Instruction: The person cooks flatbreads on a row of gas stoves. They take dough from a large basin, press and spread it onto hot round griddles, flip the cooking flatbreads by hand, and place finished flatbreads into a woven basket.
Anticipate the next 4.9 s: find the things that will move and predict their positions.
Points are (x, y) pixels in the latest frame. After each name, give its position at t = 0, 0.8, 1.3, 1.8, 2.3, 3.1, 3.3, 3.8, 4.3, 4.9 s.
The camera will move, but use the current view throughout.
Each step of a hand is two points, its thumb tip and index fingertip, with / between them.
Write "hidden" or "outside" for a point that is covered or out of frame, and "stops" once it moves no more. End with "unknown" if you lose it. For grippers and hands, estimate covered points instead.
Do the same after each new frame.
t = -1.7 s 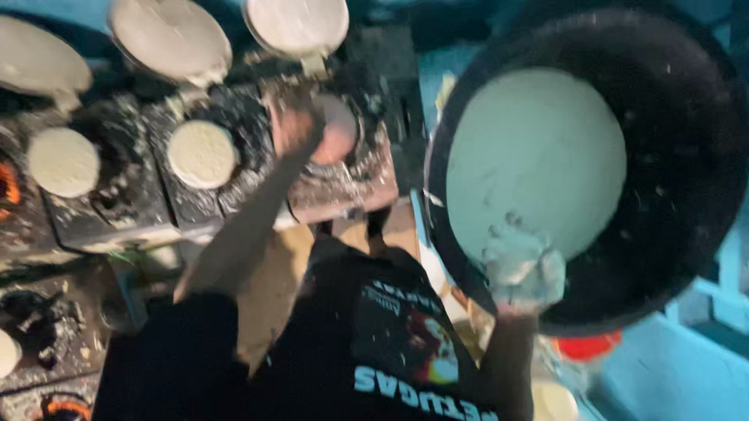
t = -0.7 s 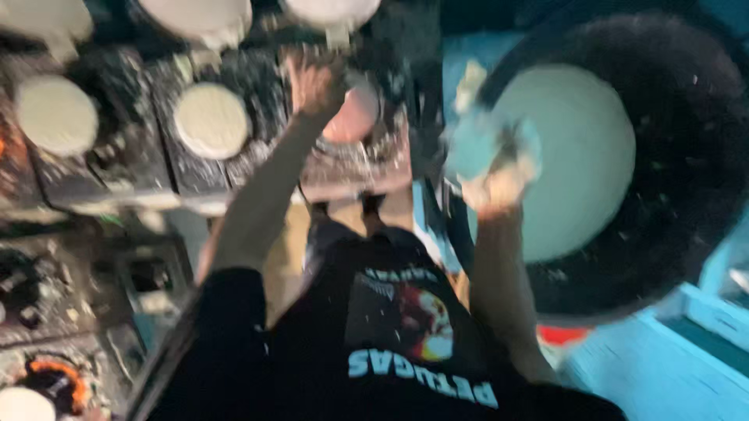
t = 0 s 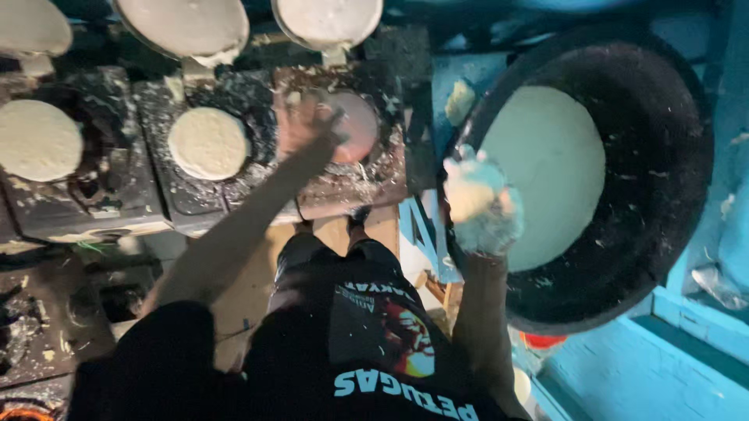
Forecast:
lump of wet white dough: (480, 199) (311, 115) (340, 104) (347, 114) (342, 114) (300, 160) (199, 152) (168, 135) (165, 134) (130, 152)
stack of thin round flatbreads: (207, 143) (207, 143) (212, 140) (211, 140) (208, 144) (70, 87) (20, 127) (56, 136) (62, 132) (54, 134)
left hand: (324, 146)/(329, 130) (210, 198)/(195, 173) (217, 182)/(199, 137) (209, 171)/(198, 150) (194, 180)/(204, 153) outside outside (1, 189)/outside (29, 176)/(9, 150) (36, 156)/(22, 148)
right hand: (499, 195)/(471, 166) (292, 129)/(294, 94) (315, 118)/(321, 84) (335, 132)/(338, 107) (352, 118)/(349, 96) (315, 132)/(295, 124) (185, 143)/(184, 132) (147, 157)/(165, 136) (146, 168)/(167, 146) (110, 171)/(127, 146)

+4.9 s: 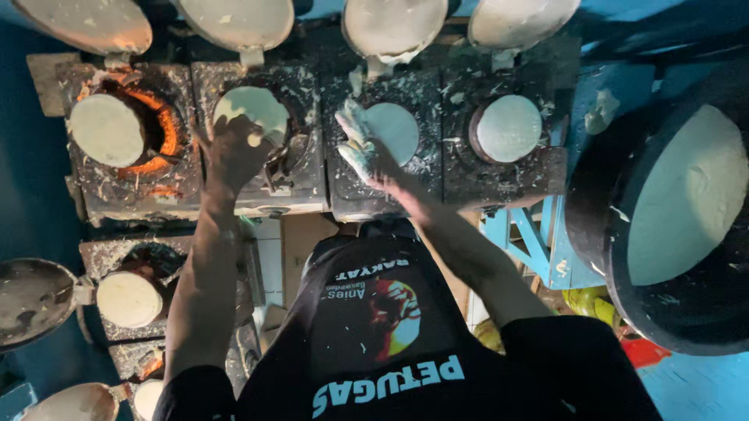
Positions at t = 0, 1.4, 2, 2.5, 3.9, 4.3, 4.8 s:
lump of wet white dough: (357, 140) (393, 125) (238, 129) (258, 124) (303, 54) (289, 61) (149, 83)
stack of thin round flatbreads: (250, 118) (156, 152) (115, 302) (125, 296) (93, 121) (88, 115) outside
left hand: (275, 138)/(260, 130) (151, 181)/(141, 171) (144, 320)/(132, 310) (163, 318)/(138, 307) (129, 202)/(111, 184) (120, 134)/(105, 120) outside
right hand: (344, 156)/(350, 134) (402, 88)/(372, 98) (222, 149)/(228, 129) (242, 135)/(246, 120) (304, 52)/(293, 39) (293, 41)/(271, 39) (127, 74)/(124, 85)

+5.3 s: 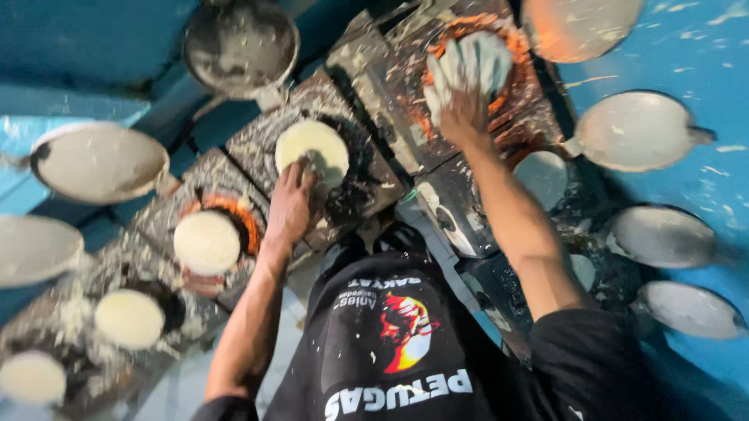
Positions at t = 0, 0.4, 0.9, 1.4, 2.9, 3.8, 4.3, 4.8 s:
lump of wet white dough: (470, 68) (481, 53) (489, 62) (501, 63) (316, 169) (290, 215) (291, 179) (349, 192)
stack of thin round flatbreads: (311, 154) (309, 160) (313, 161) (318, 161) (174, 223) (207, 250) stops
left hand: (316, 198)/(317, 174) (332, 198)/(323, 176) (332, 201)/(322, 179) (323, 200)/(319, 179) (195, 260)/(180, 244) (237, 279)/(217, 261) stops
right hand: (430, 87)/(430, 42) (442, 51)/(461, 9) (462, 53)/(487, 21) (512, 37)/(507, 10) (309, 174)/(289, 162) (269, 213)/(267, 177) (277, 169)/(283, 140) (368, 165)/(329, 171)

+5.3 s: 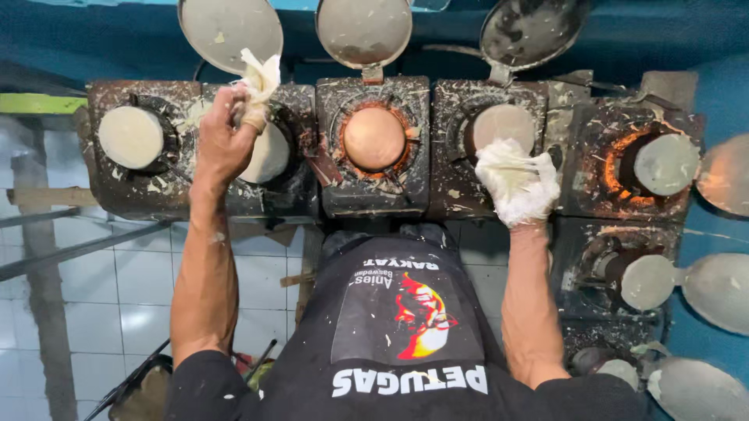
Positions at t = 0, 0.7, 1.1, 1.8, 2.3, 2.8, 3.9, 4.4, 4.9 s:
lump of wet white dough: (515, 178) (361, 140) (339, 147) (332, 162) (339, 141) (356, 142) (240, 153) (229, 179) (266, 149)
stack of thin round flatbreads: (258, 87) (244, 145) (246, 146) (255, 149) (255, 145) (257, 146) (113, 136) (110, 135) (125, 137)
left hand: (259, 114)/(253, 98) (239, 188)/(241, 166) (236, 180)/(241, 158) (247, 193)/(251, 164) (248, 188)/(250, 159) (249, 185)/(253, 163) (127, 182)/(118, 157) (127, 171)/(117, 150) (132, 174)/(128, 153)
right hand: (536, 154)/(510, 145) (345, 150)/(350, 132) (324, 154)/(317, 125) (328, 163)/(321, 140) (324, 151)/(324, 122) (337, 146)/(332, 134) (219, 161)/(218, 136) (224, 174)/(220, 144) (238, 154)/(252, 142)

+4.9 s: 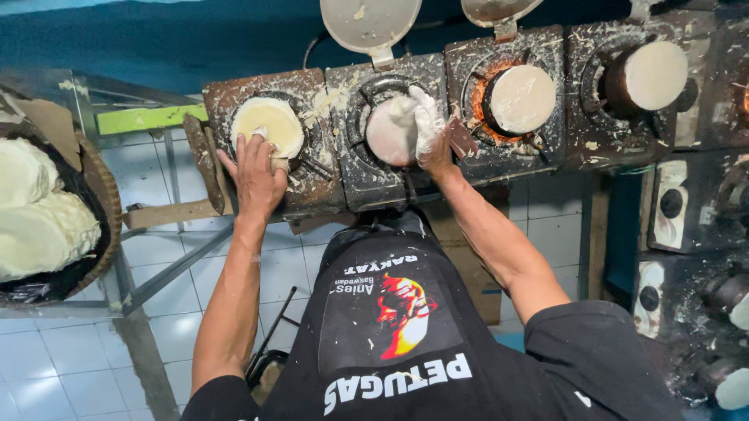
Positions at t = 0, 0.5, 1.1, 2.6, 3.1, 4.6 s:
lump of wet white dough: (419, 119) (476, 99) (479, 120) (246, 184) (252, 147) (357, 95)
stack of thin round flatbreads: (267, 130) (266, 132) (265, 136) outside outside outside
left hand: (277, 168)/(272, 146) (278, 179)/(272, 150) (286, 180)/(276, 148) outside outside (196, 169)/(229, 157)
right hand: (393, 129)/(399, 115) (495, 75)/(462, 85) (508, 98)/(477, 93) (236, 156)/(224, 156) (233, 149)/(231, 136) (336, 98)/(342, 76)

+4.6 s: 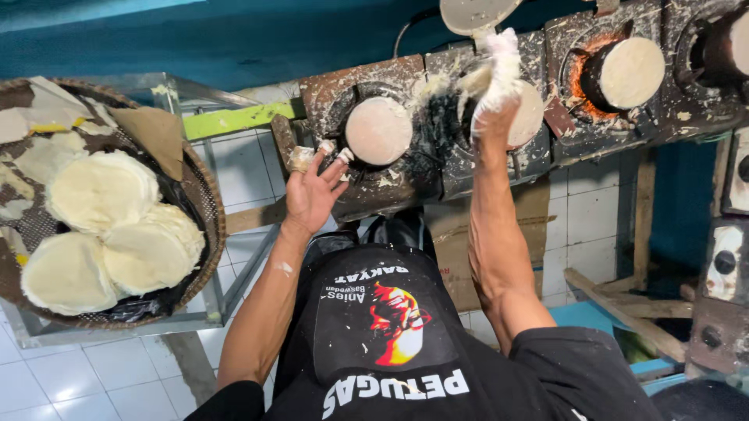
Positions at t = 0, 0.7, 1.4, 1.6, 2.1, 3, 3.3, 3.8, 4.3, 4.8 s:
lump of wet white dough: (494, 72) (451, 73) (638, 274) (665, 327) outside outside (673, 407) (664, 411) outside outside
left hand: (303, 163)/(326, 149) (316, 179)/(326, 160) (503, 219)/(504, 199) (584, 263)/(589, 247) (661, 310)/(657, 306) outside outside outside outside outside
right hand: (476, 77)/(471, 54) (444, 62)/(420, 56) (659, 266)/(616, 256) (684, 326)/(664, 306) outside outside (677, 416)/(673, 411) (660, 410)/(655, 408) outside outside

